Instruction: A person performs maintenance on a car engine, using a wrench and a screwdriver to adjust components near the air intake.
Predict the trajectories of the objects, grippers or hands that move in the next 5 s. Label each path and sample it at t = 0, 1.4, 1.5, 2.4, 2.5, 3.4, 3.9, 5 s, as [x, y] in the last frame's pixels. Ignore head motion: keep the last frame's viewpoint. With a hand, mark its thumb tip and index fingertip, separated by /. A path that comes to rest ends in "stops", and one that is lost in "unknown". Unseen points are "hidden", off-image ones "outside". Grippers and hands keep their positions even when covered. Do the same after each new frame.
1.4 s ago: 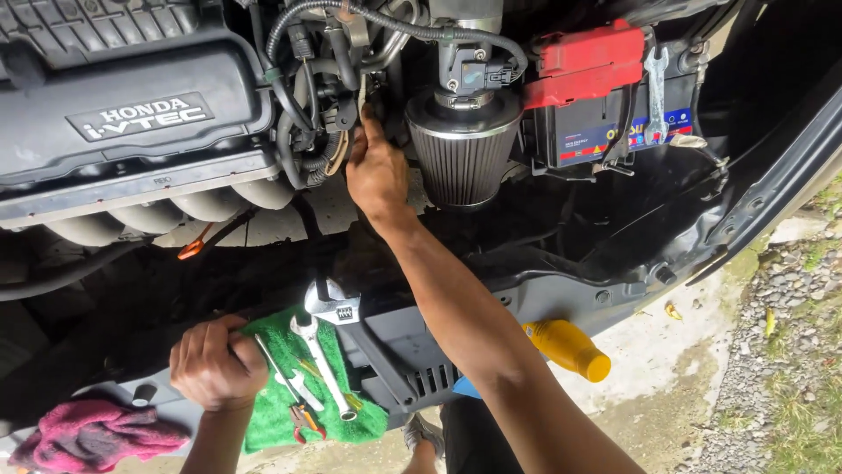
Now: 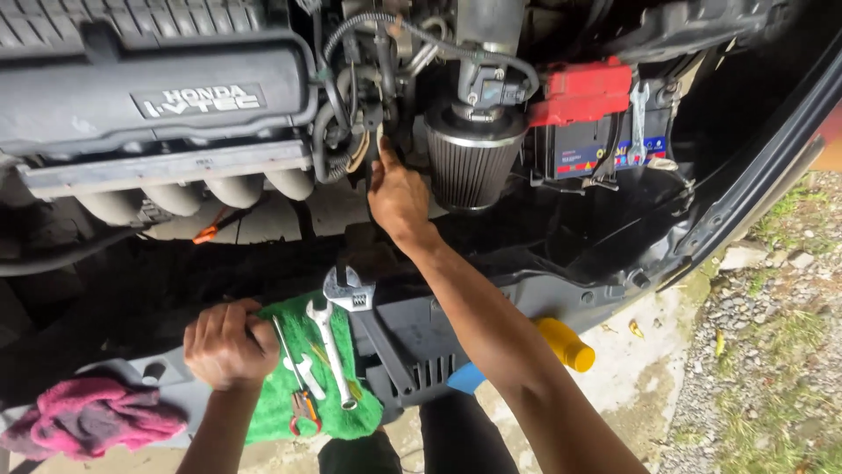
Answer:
beige toothbrush: [380, 142] [386, 125] [375, 149] [380, 135] [382, 130] [391, 123] [389, 115] [286, 340]
left hand: [245, 318]/[255, 314] [247, 324]/[260, 315] [247, 323]/[260, 313] [246, 323]/[258, 314] [247, 318]/[258, 314] [247, 324]/[258, 311] [251, 320]/[261, 307] [209, 335]/[211, 333]
right hand: [375, 157]/[378, 134] [385, 150]/[384, 129] [379, 159]/[382, 139] [380, 139]/[381, 131] [379, 140]/[378, 133] [389, 129]/[379, 136] [390, 141]/[391, 127] [310, 371]/[314, 352]

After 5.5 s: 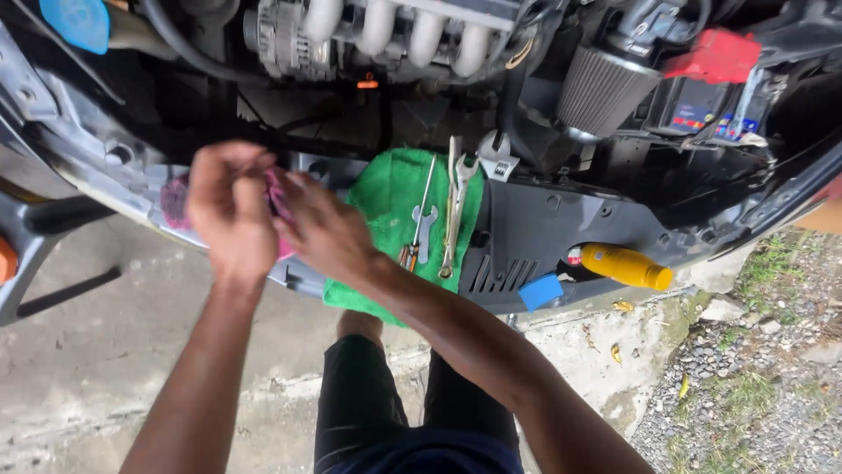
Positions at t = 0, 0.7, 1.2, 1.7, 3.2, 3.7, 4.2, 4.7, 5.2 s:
pink and black rag: [257, 208] [460, 261] [466, 290] [277, 230] [229, 193] stops
orange-handled screwdriver: [422, 216] [422, 216] [422, 216] [422, 216] [420, 219] [429, 233] [400, 280] [379, 262] [375, 266]
left hand: [249, 168]/[259, 152] [479, 230]/[478, 201] [456, 261]/[457, 265] [257, 226]/[240, 218] [283, 197]/[278, 186] [306, 217]/[303, 208] [412, 244]/[414, 235] [372, 238]/[384, 236] [372, 241]/[384, 240]
right hand: [276, 215]/[276, 181] [465, 227]/[437, 209] [470, 254]/[469, 284] [344, 234]/[348, 191] [393, 268]/[410, 269] [404, 280]/[407, 282] [396, 296]/[400, 294] [386, 288]/[403, 279] [384, 283]/[400, 283]

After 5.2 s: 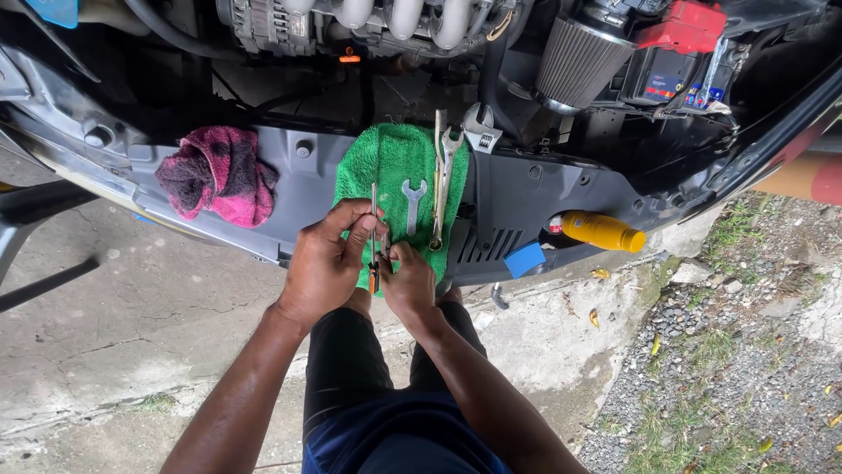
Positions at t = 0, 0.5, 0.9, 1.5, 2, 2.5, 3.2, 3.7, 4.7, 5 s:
orange-handled screwdriver: [374, 241] [375, 245] [499, 207] [655, 159] [733, 31] [690, 5] [683, 2] outside [672, 4] outside
red-handled pliers: [385, 248] [391, 184] [407, 208] stops
left hand: [369, 218]/[381, 217] [379, 233]/[382, 228] [404, 234]/[413, 227] [433, 149]/[424, 145] [400, 132]/[396, 138] [402, 139]/[400, 139] [403, 137]/[401, 138] [404, 137]/[403, 135] [399, 142]/[400, 142] [400, 142]/[401, 144]
right hand: [377, 261]/[393, 260] [385, 199]/[401, 197] [379, 273]/[384, 244] [670, 198]/[670, 182] [743, 39]/[759, 26] [695, 7]/outside [688, 5]/outside [682, 8]/outside [656, 13]/[705, 14] [654, 11]/[711, 27]

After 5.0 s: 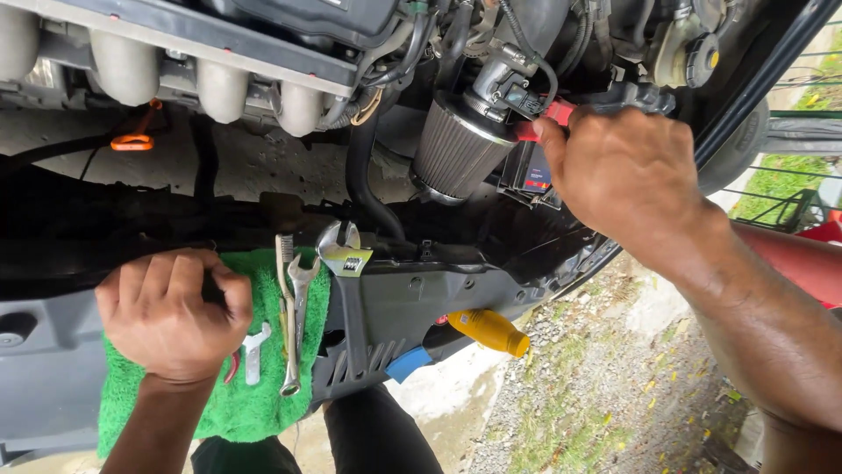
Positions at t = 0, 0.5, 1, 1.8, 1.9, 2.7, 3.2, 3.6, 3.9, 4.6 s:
orange-handled screwdriver: [539, 118] [534, 124] [539, 114] [515, 114] [523, 115] [540, 124] [524, 136] [531, 128] [545, 128] [580, 130]
left hand: [208, 271]/[210, 272] [207, 268]/[204, 266] [207, 263]/[203, 265] [194, 273]/[188, 279] [195, 273]/[189, 279] [202, 273]/[194, 274] [207, 272]/[206, 268] stops
right hand: [533, 133]/[590, 158] [572, 143]/[572, 136] [555, 129]/[577, 139] [571, 146]/[531, 125] [565, 140]/[564, 136] [530, 134]/[559, 133] [518, 142]/[548, 130] [540, 156]/[544, 151] [563, 150]/[568, 154] [585, 144]/[600, 127]

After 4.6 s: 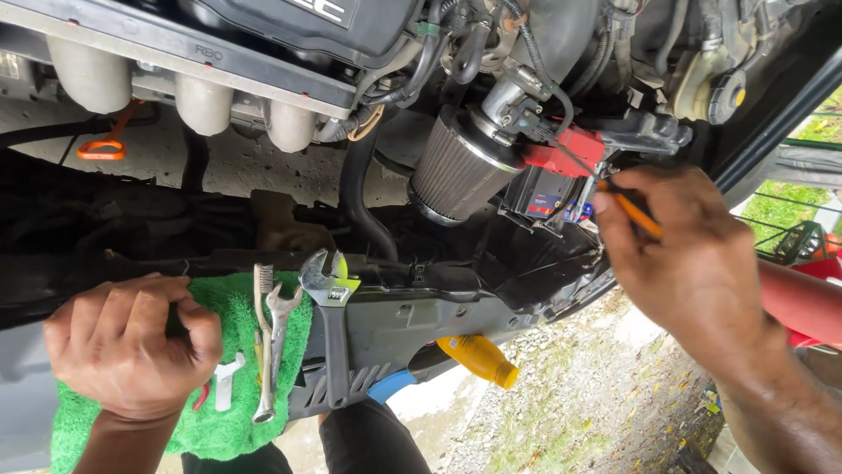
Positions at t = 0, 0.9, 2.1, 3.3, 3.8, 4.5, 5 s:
orange-handled screwdriver: [599, 180] [628, 178] [601, 166] [596, 162] [598, 154] [592, 163] [604, 158]
right hand: [603, 197]/[621, 180] [632, 189]/[648, 179] [597, 185]/[650, 195] [598, 173]/[626, 163] [596, 172]/[608, 150] [605, 155]/[624, 172] [590, 173]/[625, 192]

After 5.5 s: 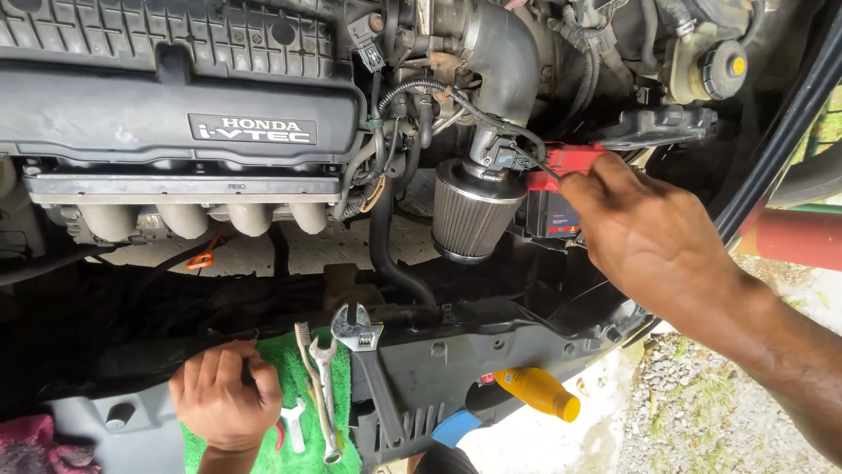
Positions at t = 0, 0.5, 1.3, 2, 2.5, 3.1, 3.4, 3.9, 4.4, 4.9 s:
pink and black rag: [39, 449] [39, 449] [39, 449] [39, 449] [39, 449] [39, 449] outside outside outside [423, 465]
orange-handled screwdriver: [558, 179] [561, 181] [579, 187] [316, 413] [271, 381] [273, 398] stops
left hand: [248, 366]/[254, 361] [250, 366]/[254, 362] [246, 366]/[251, 363] [230, 353]/[233, 351] [231, 351]/[229, 350] [58, 427]/[29, 414] outside outside outside/[340, 465] [414, 436]/[417, 426]
right hand: [578, 203]/[587, 198] [581, 211]/[581, 188] [580, 202]/[603, 189] [299, 463]/[309, 441] [248, 454]/[274, 423] outside/[284, 438] outside outside outside [417, 461]/[436, 437]

